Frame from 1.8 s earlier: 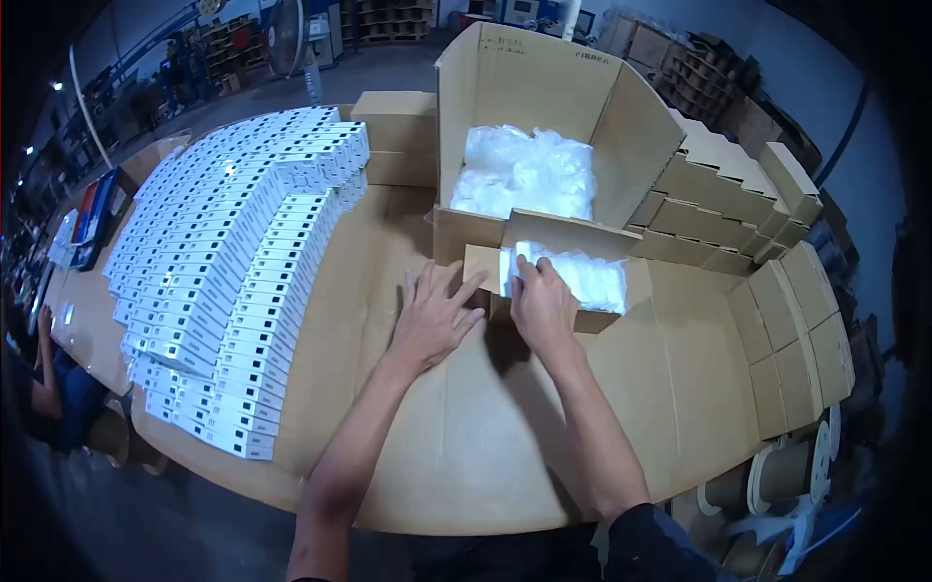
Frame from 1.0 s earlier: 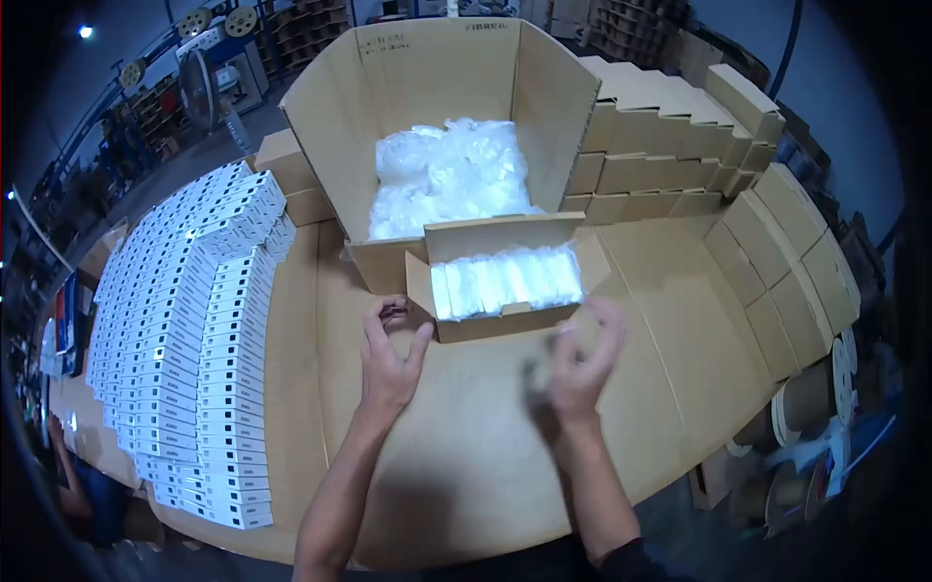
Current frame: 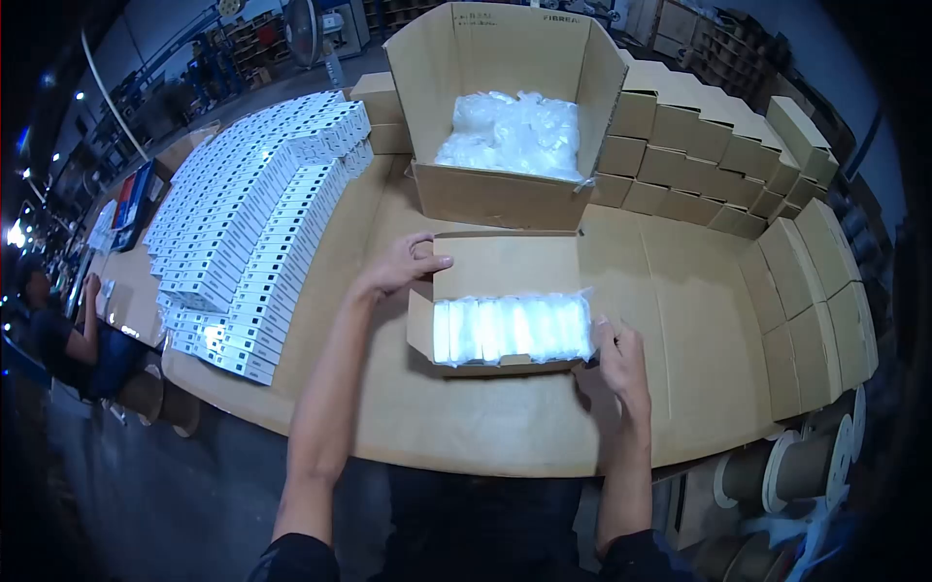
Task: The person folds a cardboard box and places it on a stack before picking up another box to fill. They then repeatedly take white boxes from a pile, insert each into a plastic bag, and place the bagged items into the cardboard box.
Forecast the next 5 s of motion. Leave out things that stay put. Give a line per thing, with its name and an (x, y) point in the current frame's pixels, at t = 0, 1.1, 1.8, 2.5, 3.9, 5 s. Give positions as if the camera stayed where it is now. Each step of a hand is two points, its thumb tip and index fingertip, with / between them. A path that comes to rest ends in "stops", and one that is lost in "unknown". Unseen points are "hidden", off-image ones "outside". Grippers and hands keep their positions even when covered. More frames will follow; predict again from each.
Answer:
brown cardboard box: (510, 323) (507, 325) (512, 334) (509, 336) (506, 339) (584, 313)
left hand: (451, 255)/(447, 251) (501, 349)/(422, 263) (499, 352)/(441, 305) (460, 360)/(464, 339) (496, 371)/(485, 377) (525, 328)/(511, 289)
right hand: (597, 321)/(594, 329) (525, 356)/(573, 308) (512, 355)/(563, 311) (519, 377)/(525, 367) (527, 375)/(530, 377) (616, 367)/(636, 345)

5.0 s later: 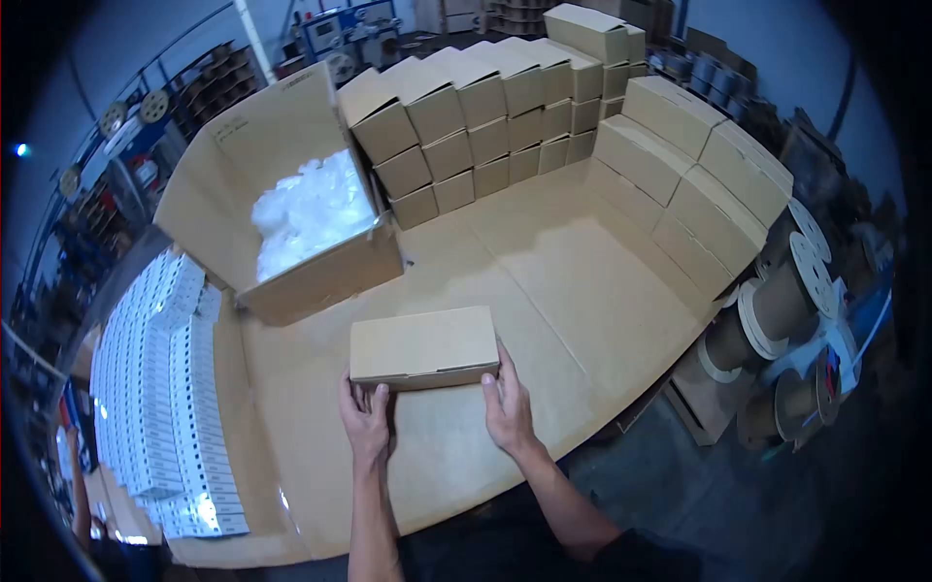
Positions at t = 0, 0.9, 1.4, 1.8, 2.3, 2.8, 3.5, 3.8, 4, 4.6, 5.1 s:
brown cardboard box: (424, 349) (608, 203) stops
brown cardboard box: (585, 32) (585, 32) (585, 32) (585, 32) (585, 32) (586, 27) (560, 58) (495, 306) (434, 366) (398, 429) (352, 327)
left hand: (389, 387)/(360, 360) (575, 192)/(566, 179) (575, 196)/(563, 182) (565, 254)/(555, 245) (625, 58)/(610, 45) (584, 15)/(579, 32) (551, 38)/(546, 30) (467, 301)/(482, 261) (375, 432)/(351, 329) (325, 436)/(313, 430) (307, 330)/(288, 308)
right hand: (487, 376)/(501, 341) (637, 246)/(645, 240) (638, 246)/(639, 249) (623, 252)/(618, 269) (619, 96)/(619, 104) (595, 44)/(635, 18) (622, 106)/(648, 70) (560, 320)/(548, 199) (484, 390)/(496, 279) (436, 437)/(439, 388) (375, 331)/(382, 278)

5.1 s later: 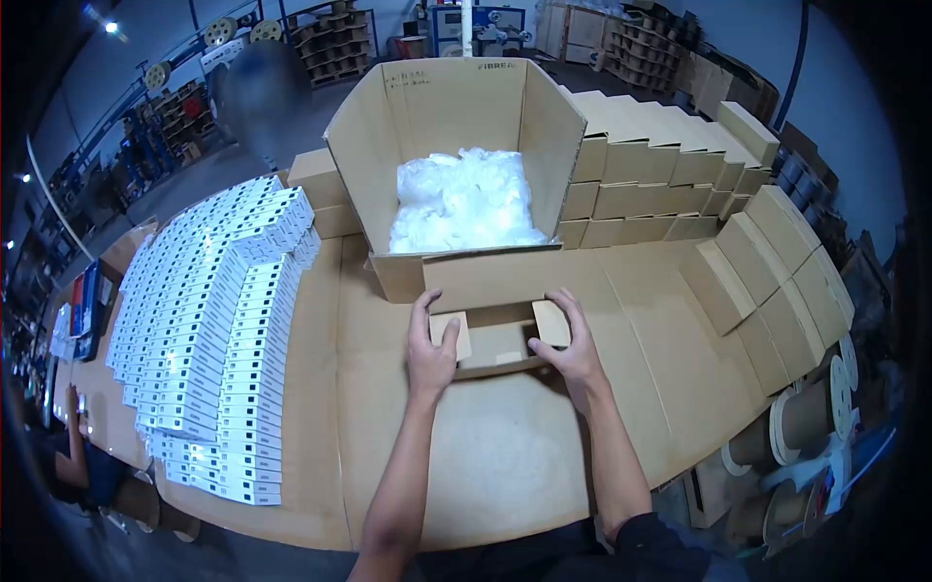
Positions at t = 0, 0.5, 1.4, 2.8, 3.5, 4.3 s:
brown cardboard box: (497, 332) (494, 322) (496, 301) (493, 294) stops
small white box: hidden hidden hidden (253, 245) (493, 159) (463, 153)
left hand: (455, 321)/(438, 291) (450, 324)/(425, 310) (436, 318)/(422, 313) (238, 267)/(233, 252) (418, 225)/(412, 215) (413, 133)/(415, 133)
right hand: (531, 345)/(549, 296) (551, 302)/(559, 289) (576, 273)/(565, 280) (282, 247)/(271, 207) (492, 184)/(477, 185) (455, 175)/(461, 175)

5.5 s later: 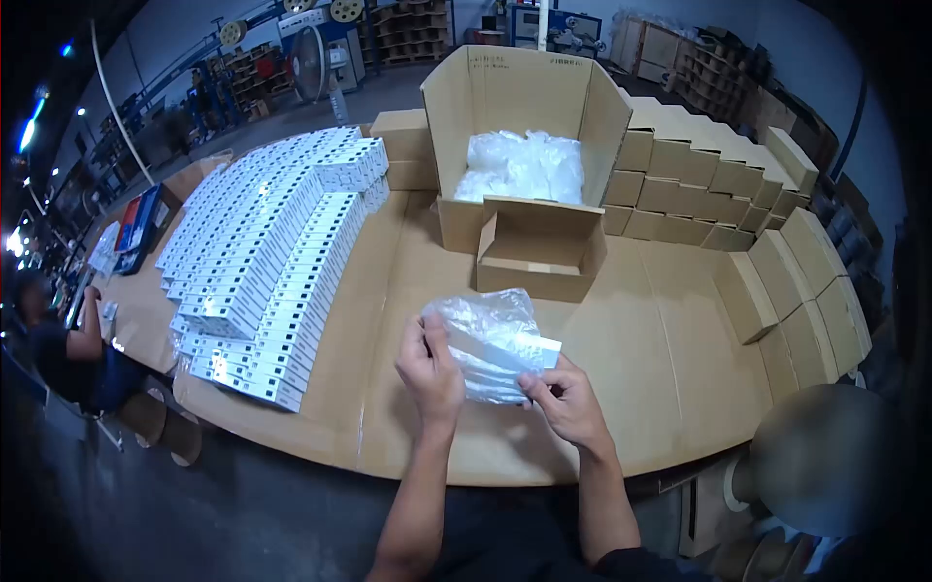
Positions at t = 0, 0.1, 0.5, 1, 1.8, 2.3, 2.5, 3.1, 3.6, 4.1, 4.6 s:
small white box: (524, 361) (536, 362) (540, 358) (554, 367) (554, 381) (586, 338) (537, 336) (505, 376) (488, 376) (491, 392) (496, 408)
clear plastic bag: (485, 346) (496, 376) (485, 408) (509, 419) (498, 397) (500, 397) (502, 405) (497, 421) (487, 410) (491, 392) (493, 404)
left hand: (431, 312)/(444, 328) (444, 343)/(455, 358) (458, 379)/(448, 368) (495, 392)/(492, 387) (457, 366)/(414, 332) (505, 420)/(473, 377) (508, 426)/(476, 383) (504, 430)/(480, 391) (452, 393)/(467, 376) (445, 388)/(460, 367) (478, 392)/(485, 383)
right hand: (517, 381)/(516, 389) (522, 383)/(522, 386) (522, 389)/(525, 383) (529, 398)/(535, 391) (534, 412)/(539, 409) (589, 355)/(605, 325) (550, 345)/(584, 325) (507, 363)/(524, 344) (524, 390)/(524, 382) (522, 391)/(536, 356) (526, 384)/(540, 352)

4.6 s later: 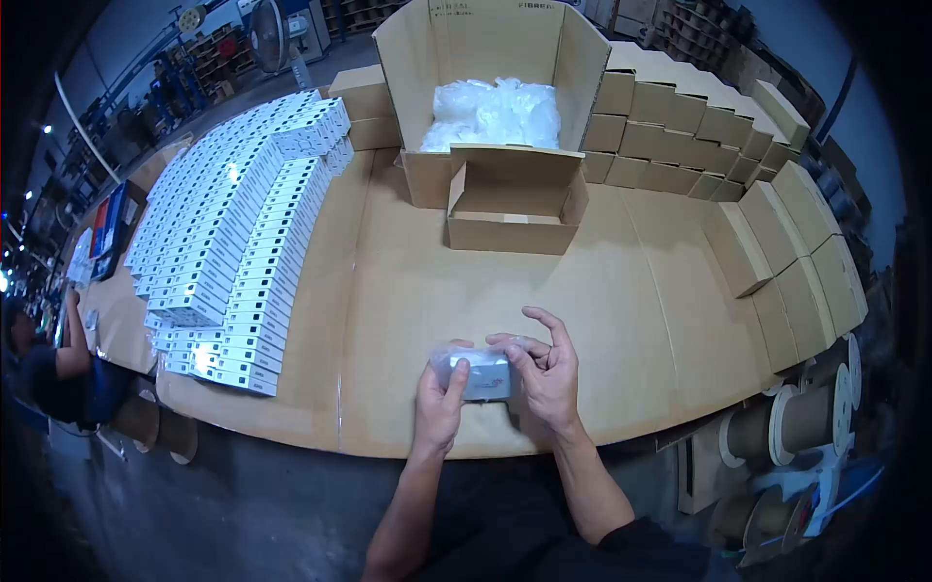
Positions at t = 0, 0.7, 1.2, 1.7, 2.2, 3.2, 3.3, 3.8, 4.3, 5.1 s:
small white box: (478, 375) (481, 372) (481, 360) (555, 186) (566, 197) (567, 207) stops
clear plastic bag: (475, 371) (479, 369) (481, 360) (554, 183) (565, 197) (566, 207) stops
small white box: hidden hidden hidden hidden hidden (283, 129) (283, 129) (299, 129) (286, 130) (551, 46)
left hand: (457, 360)/(464, 348) (434, 351)/(448, 351) (474, 374)/(472, 353) (468, 268)/(460, 216) (476, 267)/(463, 218) (320, 195)/(302, 163) (307, 171)/(292, 139) (295, 146)/(296, 121) (290, 168)/(285, 147) (530, 121)/(541, 108)
right hand: (509, 348)/(521, 311) (500, 382)/(495, 358) (509, 373)/(503, 346) (566, 204)/(573, 196) (572, 206)/(580, 200) (444, 186)/(439, 159) (380, 171)/(370, 142) (326, 139)/(325, 104) (306, 127)/(304, 117) (555, 48)/(538, 52)

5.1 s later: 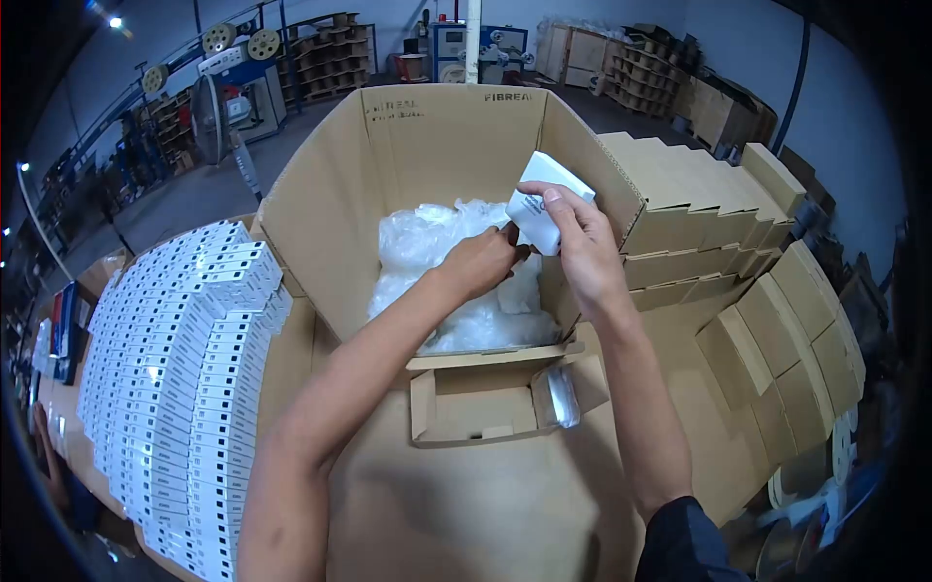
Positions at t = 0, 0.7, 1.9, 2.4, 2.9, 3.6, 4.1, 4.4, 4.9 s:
small white box: (548, 201) (517, 237) (532, 495) outside outside outside outside (567, 576) outside
clear plastic bag: hidden (454, 269) (453, 470) outside outside outside outside stops
left hand: (504, 273)/(518, 252) (393, 213)/(411, 239) (313, 542)/(340, 479) outside outside outside outside/(448, 580) outside outside
right hand: (549, 193)/(521, 195) (493, 237)/(489, 267) (505, 497)/(492, 484) outside outside outside outside (578, 563)/(600, 540) outside

